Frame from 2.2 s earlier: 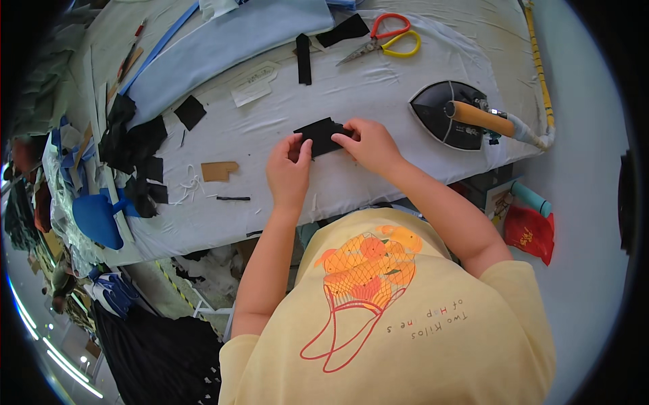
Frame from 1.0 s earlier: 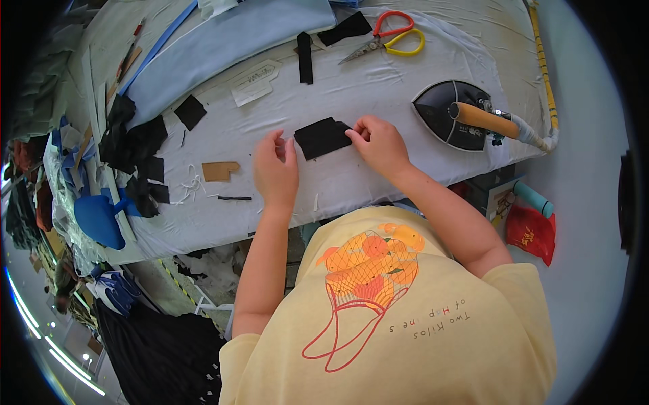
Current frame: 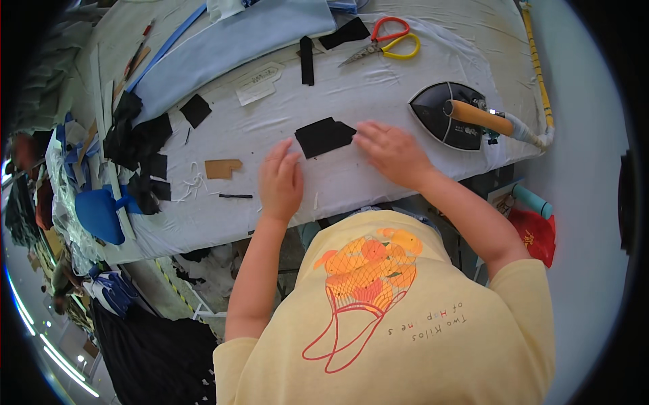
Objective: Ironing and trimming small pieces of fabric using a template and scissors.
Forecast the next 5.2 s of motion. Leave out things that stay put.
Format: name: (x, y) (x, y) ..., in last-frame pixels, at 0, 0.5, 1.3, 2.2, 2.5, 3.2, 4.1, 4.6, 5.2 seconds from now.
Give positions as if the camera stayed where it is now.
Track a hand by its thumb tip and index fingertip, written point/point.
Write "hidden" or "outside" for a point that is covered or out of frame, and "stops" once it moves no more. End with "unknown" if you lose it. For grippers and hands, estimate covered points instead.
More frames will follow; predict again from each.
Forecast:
steam iron with wooden handle: (454, 115) (432, 123) (357, 128) (395, 121) (453, 107) stops
small cardboard template, brown on one side and white on the other: (222, 168) (222, 168) (225, 168) (223, 170) (290, 166) (321, 137) stops
left hand: (298, 167)/(301, 155) (281, 191)/(282, 182) (221, 173)/(217, 159) (218, 179)/(212, 161) (270, 166)/(262, 153) (297, 181)/(304, 171) (318, 178)/(320, 159) (321, 176)/(315, 150) (322, 174)/(313, 147)
right hand: (375, 154)/(361, 136) (441, 129)/(441, 115) (373, 138)/(362, 125) (411, 117)/(406, 105) (412, 114)/(420, 90) (340, 132)/(343, 132) (336, 132)/(343, 131) stops

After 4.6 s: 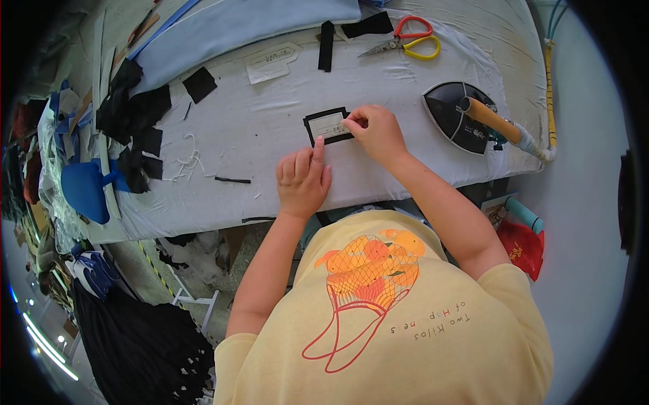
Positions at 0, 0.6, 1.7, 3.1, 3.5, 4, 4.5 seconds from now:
steam iron with wooden handle: (464, 116) (464, 116) (465, 115) (507, 112) stops
scissors with red and yellow handles: (403, 42) (403, 42) (403, 42) (412, 91) (403, 88) (398, 89) (391, 88)
left hand: (324, 167)/(322, 138) (325, 164)/(321, 136) (343, 156)/(346, 129) (351, 158)/(354, 132) stops
right hand: (345, 123)/(352, 123) (344, 125)/(353, 124) (476, 113)/(484, 100) (418, 108)/(431, 93) (403, 104)/(430, 99) (401, 105)/(421, 95) (396, 106)/(419, 90)

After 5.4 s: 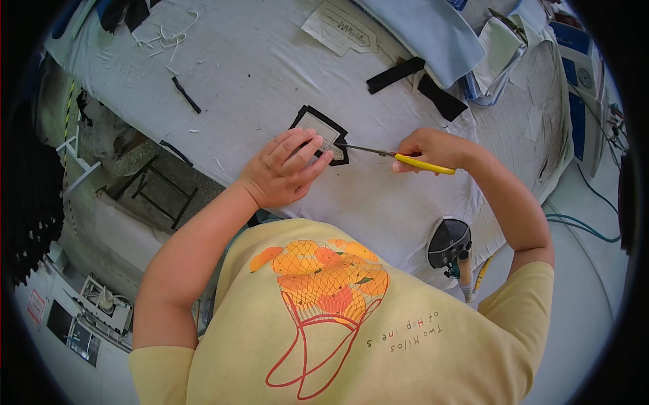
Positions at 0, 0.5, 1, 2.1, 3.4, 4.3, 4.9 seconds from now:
notched black fabric piece: (324, 118) (324, 118) (324, 118) (324, 118) (339, 126) (319, 155) (335, 160)
scissors with red and yellow handles: (400, 157) (399, 156) (399, 155) (451, 142) stops
left hand: (306, 171)/(330, 157) (306, 170)/(331, 157) (306, 170)/(331, 157) (305, 166)/(328, 149) (303, 142)/(320, 135) (285, 117)/(316, 132) (302, 132)/(316, 130)
right hand: (388, 170)/(415, 172) (389, 171)/(420, 167) (387, 169)/(421, 164) (397, 178)/(406, 161) (325, 154)/(334, 155) (319, 158)/(326, 148) (320, 150)/(331, 149)

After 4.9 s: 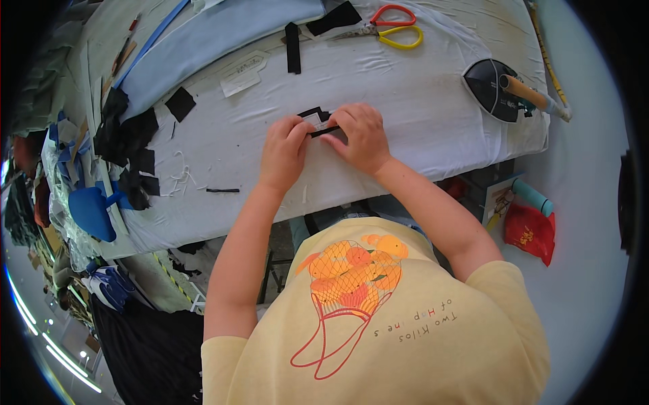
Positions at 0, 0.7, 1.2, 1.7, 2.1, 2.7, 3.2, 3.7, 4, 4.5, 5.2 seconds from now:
notched black fabric piece: (322, 132) (320, 117) (320, 119) (306, 115) (279, 135) (279, 135) (310, 136) (305, 121) (301, 120) (319, 120) (310, 136)
steam iron with wooden handle: (500, 89) (493, 86) (436, 122) (362, 147) (319, 149) (435, 116) (448, 112) (448, 112) (448, 112) (442, 111) (354, 106)
left hand: (306, 139)/(310, 129) (303, 144)/(327, 130) (304, 145)/(326, 128) (297, 140)/(310, 121) (217, 141)/(220, 122) (291, 128)/(295, 120) (305, 121)/(301, 115) (299, 136)/(305, 119) (289, 142)/(295, 120) (302, 141)/(309, 119) (302, 142)/(306, 125)
right hand: (328, 136)/(332, 128) (474, 81)/(493, 61) (432, 142)/(441, 117) (349, 161)/(354, 146) (308, 163)/(303, 154) (428, 119)/(445, 91) (322, 153)/(317, 126) (321, 152)/(316, 126) (324, 155)/(317, 125) (430, 109)/(442, 82) (348, 108)/(349, 93)

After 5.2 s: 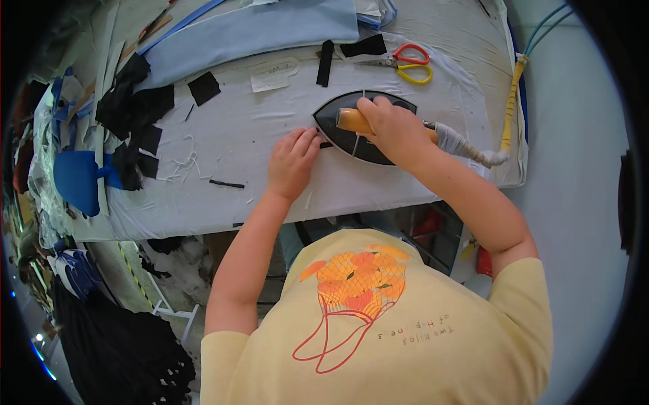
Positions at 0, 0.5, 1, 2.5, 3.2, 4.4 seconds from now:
notched black fabric piece: (326, 145) (326, 144) (326, 144) (326, 131) stops
steam iron with wooden handle: (367, 126) (337, 134) (431, 134) (438, 130) (438, 130) (398, 146)
left hand: (311, 151)/(318, 136) (270, 162)/(270, 155) (298, 143)/(297, 134) unknown
right hand: (363, 126)/(366, 113) (339, 143)/(328, 131) (443, 133)/(446, 119) (366, 160)/(352, 144) (351, 143)/(349, 137) (416, 157)/(416, 145)

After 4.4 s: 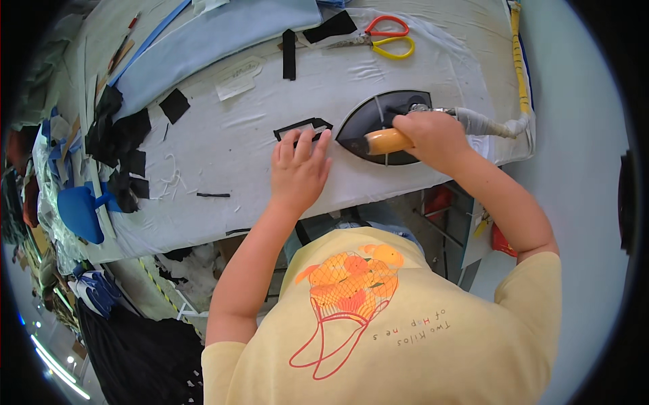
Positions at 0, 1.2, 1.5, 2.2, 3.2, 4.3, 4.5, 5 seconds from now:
steam iron with wooden handle: (387, 130) (425, 106) (427, 106) (427, 106) (427, 106) (427, 106) (427, 106) (382, 118)
left hand: (326, 159)/(328, 131) (316, 155)/(328, 134) (318, 157)/(326, 134) (319, 160)/(324, 133) (318, 160)/(322, 135) (316, 155)/(328, 126) stops
right hand: (408, 140)/(406, 127) (429, 102)/(435, 81) (340, 143)/(344, 131) (330, 132)/(335, 126) (333, 129)/(333, 119) (334, 164)/(333, 157) (383, 134)/(391, 119) (374, 129)/(389, 111)

